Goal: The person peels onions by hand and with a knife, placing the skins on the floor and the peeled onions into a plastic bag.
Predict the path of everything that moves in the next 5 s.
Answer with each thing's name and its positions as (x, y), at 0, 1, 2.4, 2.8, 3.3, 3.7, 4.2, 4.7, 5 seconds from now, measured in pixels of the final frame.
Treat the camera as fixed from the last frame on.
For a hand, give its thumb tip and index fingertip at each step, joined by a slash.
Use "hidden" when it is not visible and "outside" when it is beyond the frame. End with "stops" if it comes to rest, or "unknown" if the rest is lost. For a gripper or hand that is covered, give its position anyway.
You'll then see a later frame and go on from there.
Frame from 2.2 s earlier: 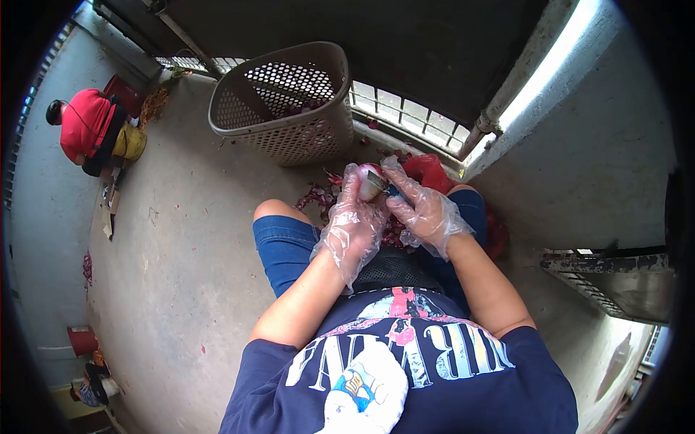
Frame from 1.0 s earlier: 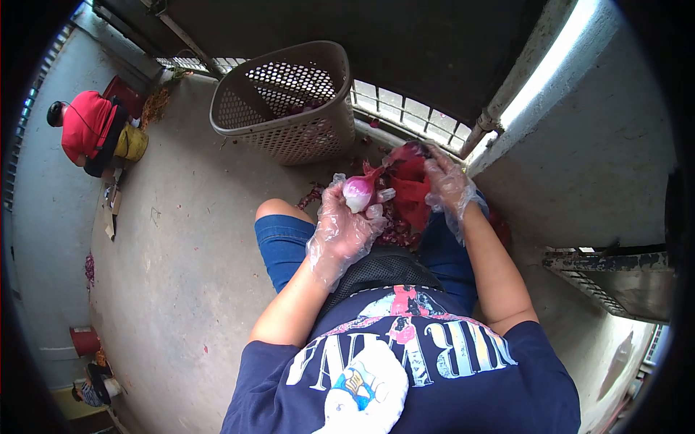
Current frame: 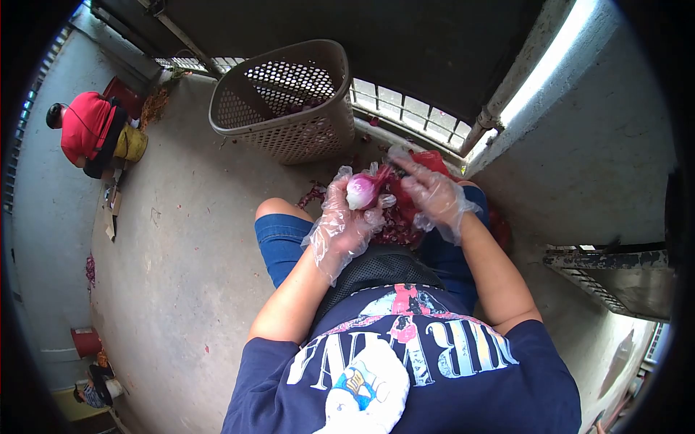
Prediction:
red onion: (362, 191) (361, 190) (369, 192) (368, 195) (363, 192) (346, 184) (360, 182) (363, 186) (364, 189)
blue-handled knife: (387, 200) (389, 202) (389, 193) (399, 178) (393, 184) (387, 189) (380, 196) (378, 186) (393, 171)
left hand: (344, 174)/(373, 181) (348, 175)/(363, 164) (353, 174)/(371, 177) (351, 174)/(370, 178) (350, 184)/(365, 174) (321, 179)/(344, 174) (336, 169)/(369, 169) (343, 172)/(375, 167) (339, 172)/(367, 176)
right hand: (402, 184)/(394, 159) (391, 218)/(386, 181) (391, 204)/(382, 180) (400, 190)/(396, 170) (414, 171)/(411, 155) (419, 174)/(418, 157) (380, 209)/(380, 166) (380, 200)/(370, 171) (393, 180)/(387, 158)

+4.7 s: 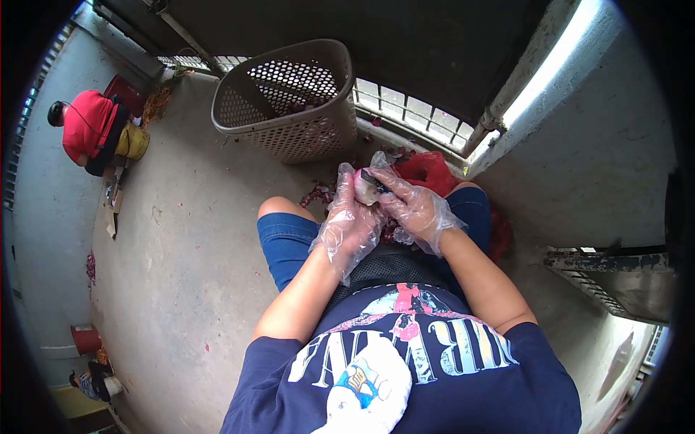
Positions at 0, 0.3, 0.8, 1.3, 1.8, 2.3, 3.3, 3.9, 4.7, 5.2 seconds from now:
blue-handled knife: (381, 187) (396, 172) (387, 193) (390, 181) (386, 192) (392, 179) (404, 171) (387, 192) (389, 187) (386, 186)
right hand: (383, 200)/(374, 172) (396, 180)/(390, 159) (386, 206)/(385, 163) (395, 192)/(386, 167) (391, 202)/(386, 161) (396, 192)/(393, 166) (404, 181)/(403, 164) (388, 205)/(384, 170) (389, 206)/(388, 165) (385, 199)/(382, 168)

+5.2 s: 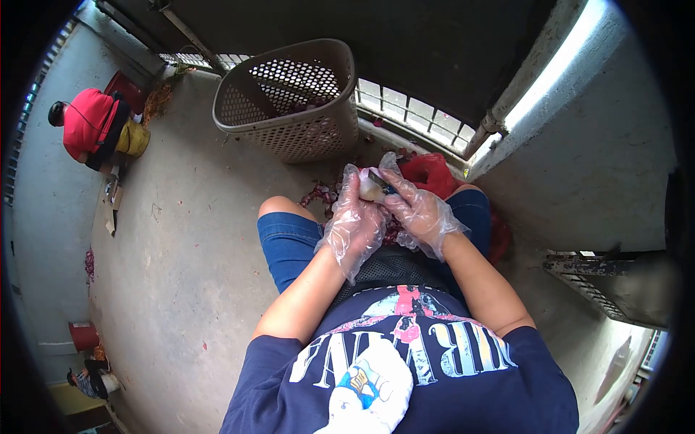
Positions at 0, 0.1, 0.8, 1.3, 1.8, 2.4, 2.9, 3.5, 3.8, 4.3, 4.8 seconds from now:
red onion: (370, 186) (372, 185) (369, 187) (366, 184) (368, 183) (376, 186) (371, 188) (367, 183) (370, 185) (369, 223) (383, 243)
blue-handled knife: (388, 188) (395, 184) (388, 186) (420, 157) (386, 176) (395, 173) (424, 158) (408, 188) (398, 189) (426, 168) (391, 162)
left hand: (351, 173)/(377, 169) (350, 175)/(374, 172) (350, 174)/(373, 170) (348, 178)/(368, 170) (374, 192)/(365, 166) (376, 190)/(371, 175) (358, 182)/(369, 169) (344, 163)/(368, 168) (344, 163)/(373, 167) (334, 169)/(386, 210) (367, 182)/(396, 253)
right hand: (387, 201)/(384, 170) (391, 197)/(386, 168) (389, 199)/(382, 172) (416, 169)/(421, 147) (383, 197)/(386, 167) (398, 192)/(399, 168) (413, 167)/(421, 160) (408, 201)/(413, 168) (401, 210)/(396, 184) (403, 189)/(403, 156) (377, 180)/(374, 181)

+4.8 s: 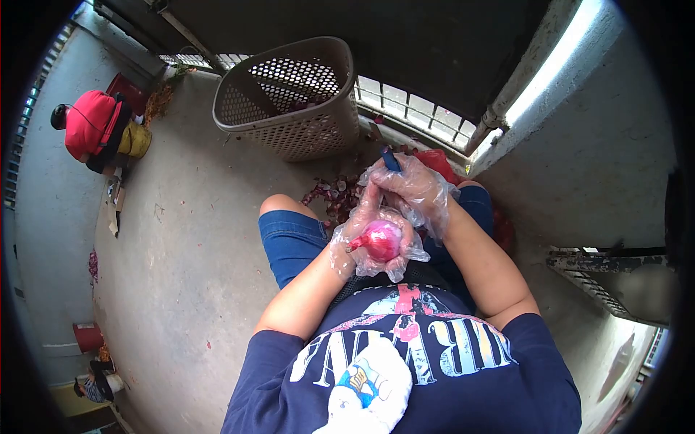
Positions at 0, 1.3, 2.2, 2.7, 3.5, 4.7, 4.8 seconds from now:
red onion: (381, 240) (380, 233) (390, 235) (380, 232) (364, 232) (367, 188) (371, 187)
blue-handled knife: (389, 158) (390, 168) (394, 158) (385, 177) (390, 155) (408, 154) (402, 168)
left hand: (365, 179)/(394, 250) (367, 175)/(392, 231) (373, 181)/(406, 213) (363, 177)/(398, 218) (350, 181)/(378, 239) (357, 179)/(363, 168) (355, 176)/(370, 163)
right hand: (374, 177)/(371, 178) (377, 193)/(368, 183) (382, 172)/(379, 181) (370, 200)/(369, 178) (373, 169)/(376, 173) (384, 159)/(395, 148) (378, 176)/(395, 152)

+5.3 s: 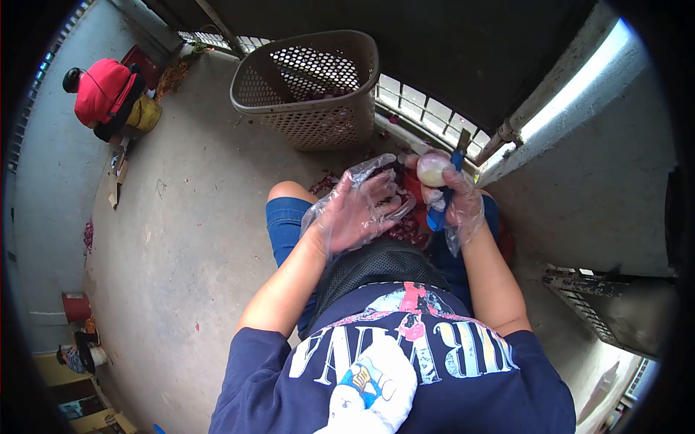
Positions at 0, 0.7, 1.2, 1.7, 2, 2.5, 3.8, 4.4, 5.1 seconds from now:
red onion: (433, 169) (416, 183) (409, 181) (417, 182) (404, 193) (424, 185) (385, 196) (386, 195) (373, 199)
blue-handled knife: (455, 165) (437, 172) (434, 171) (441, 169) (428, 176) (444, 185) (401, 188) (400, 185) (386, 187)
left hand: (345, 170)/(391, 177) (314, 153)/(346, 143) (313, 165)/(368, 147) (292, 196)/(349, 184) (285, 219)/(332, 214) (266, 257)/(302, 246) (261, 260)/(264, 272) (259, 260)/(265, 264) (293, 244)/(308, 234)
right hand: (450, 173)/(425, 154) (428, 177)/(404, 167) (414, 182)/(403, 168) (426, 178)/(411, 169) (416, 186)/(398, 180) (436, 173)/(419, 182) (387, 182)/(386, 188) (386, 180)/(385, 187) (370, 192)/(369, 191)

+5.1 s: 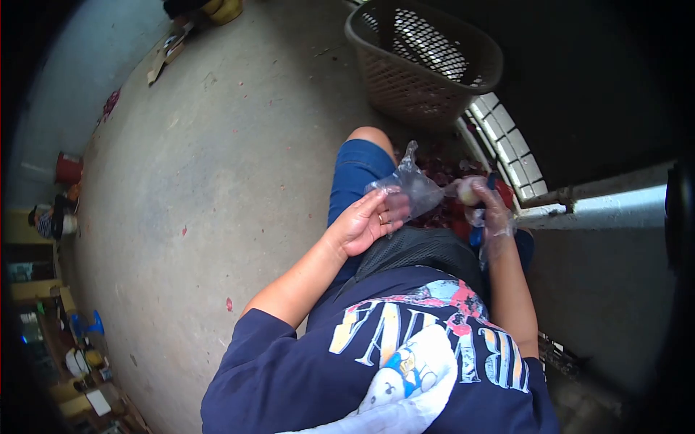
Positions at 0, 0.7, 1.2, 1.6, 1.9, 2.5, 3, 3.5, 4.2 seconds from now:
red onion: (471, 191) (469, 205) (486, 208) (497, 195) (491, 216) (510, 218) (501, 204) (507, 221) (533, 222)
blue-handled knife: (489, 188) (488, 203) (506, 207) (512, 197) (511, 211) (527, 220) (517, 205) (527, 214) (553, 217)
left hand: (382, 193)/(398, 191) (454, 156)/(476, 153) (474, 148)/(489, 141) (493, 158)/(504, 152) (486, 149)/(492, 139) (483, 166)/(485, 160) (495, 175)/(505, 169) (506, 173)/(499, 175) (519, 119)/(541, 129)
right hand: (476, 184)/(468, 182) (458, 217)/(468, 179) (474, 219)/(484, 185) (483, 207)/(497, 170) (481, 235)/(485, 198) (506, 225)/(511, 195) (493, 210)/(501, 184) (503, 231)/(504, 203) (537, 231)/(525, 204)

